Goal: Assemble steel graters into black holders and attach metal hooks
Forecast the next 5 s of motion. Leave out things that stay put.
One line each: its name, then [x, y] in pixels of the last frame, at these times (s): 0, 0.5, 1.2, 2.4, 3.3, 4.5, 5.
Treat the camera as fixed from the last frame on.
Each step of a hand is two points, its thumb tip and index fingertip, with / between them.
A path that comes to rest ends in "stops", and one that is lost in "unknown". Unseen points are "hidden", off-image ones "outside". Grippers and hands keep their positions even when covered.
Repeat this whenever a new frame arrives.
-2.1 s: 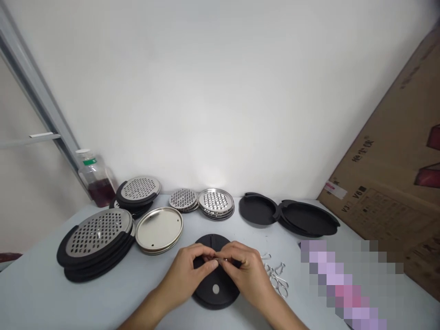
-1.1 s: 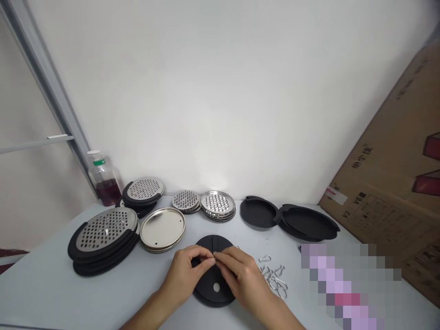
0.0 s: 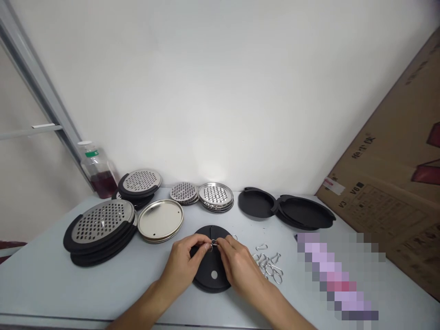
small metal hook: [213, 243] [214, 247] [212, 245] [217, 254] [215, 246] [215, 232] [213, 229]
left hand: [208, 243]/[213, 244] [208, 247]/[216, 248] [204, 244]/[212, 243] [211, 249]/[219, 249] [208, 244]/[212, 244] [208, 233]/[214, 234] [208, 229]/[213, 228]
right hand: [222, 247]/[215, 253] [222, 249]/[218, 261] [220, 249]/[217, 261] [215, 262]/[208, 234] [219, 252]/[211, 247] [223, 236]/[216, 234] [222, 231]/[214, 230]

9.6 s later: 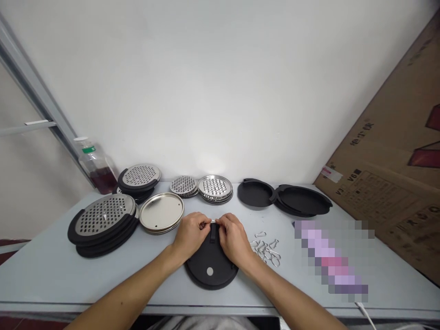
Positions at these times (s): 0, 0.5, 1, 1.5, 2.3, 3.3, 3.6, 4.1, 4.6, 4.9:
round black holder with steel insert: [212, 255] [211, 255] [211, 256] [211, 257] [211, 256] [214, 257] [214, 255] [215, 253] [208, 233] [211, 234]
small metal hook: [213, 221] [213, 221] [214, 222] [214, 222] [215, 222] [216, 225] [223, 222] [217, 216] [224, 240] [223, 239]
left hand: [207, 223]/[212, 225] [207, 223]/[212, 225] [207, 225]/[213, 228] [209, 224]/[214, 227] [210, 223]/[214, 224] [212, 232]/[218, 223] [212, 239]/[215, 233] [218, 286]/[232, 251] [204, 224]/[217, 218] [218, 234]/[229, 226]
right hand: [223, 226]/[215, 229] [224, 226]/[216, 229] [224, 228]/[216, 231] [224, 228]/[216, 232] [224, 228]/[218, 230] [224, 225]/[217, 227] [228, 223]/[225, 226] [222, 215]/[222, 219] [227, 242]/[228, 245] [225, 241]/[227, 245]

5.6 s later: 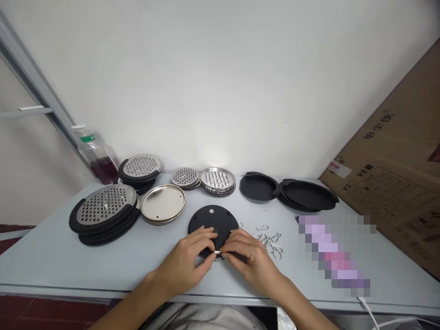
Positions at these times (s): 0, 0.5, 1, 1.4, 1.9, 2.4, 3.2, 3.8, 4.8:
left hand: [211, 253]/[218, 252] [210, 253]/[216, 254] [211, 252]/[215, 258] [206, 250]/[209, 255] [207, 250]/[214, 251] [204, 251]/[213, 255] [206, 252]/[211, 258] [208, 252]/[213, 260] [210, 253]/[218, 256]

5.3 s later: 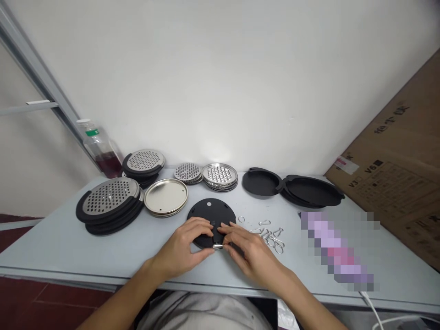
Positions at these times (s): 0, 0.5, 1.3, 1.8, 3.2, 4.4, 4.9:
left hand: [211, 247]/[214, 240] [206, 245]/[211, 245] [207, 244]/[210, 247] [207, 241]/[211, 243] [205, 244]/[211, 246] [211, 241]/[215, 242] [212, 240]/[220, 228]
right hand: [227, 247]/[222, 249] [226, 245]/[221, 249] [223, 247]/[215, 242] [226, 246]/[214, 239] [226, 245]/[218, 248] [223, 244]/[214, 247] [224, 245]/[214, 249]

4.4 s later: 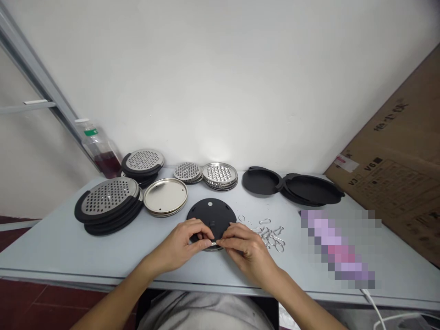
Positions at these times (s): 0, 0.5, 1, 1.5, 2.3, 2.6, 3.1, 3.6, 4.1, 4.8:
left hand: [211, 240]/[215, 240] [213, 239]/[220, 227] stops
right hand: [224, 243]/[214, 246] [224, 244]/[214, 248] [225, 245]/[215, 249] [225, 245]/[216, 249] [226, 244]/[216, 247] [225, 242]/[217, 247] [225, 243]/[215, 247] [225, 243]/[217, 248] [226, 243]/[216, 251] [229, 245]/[222, 250]

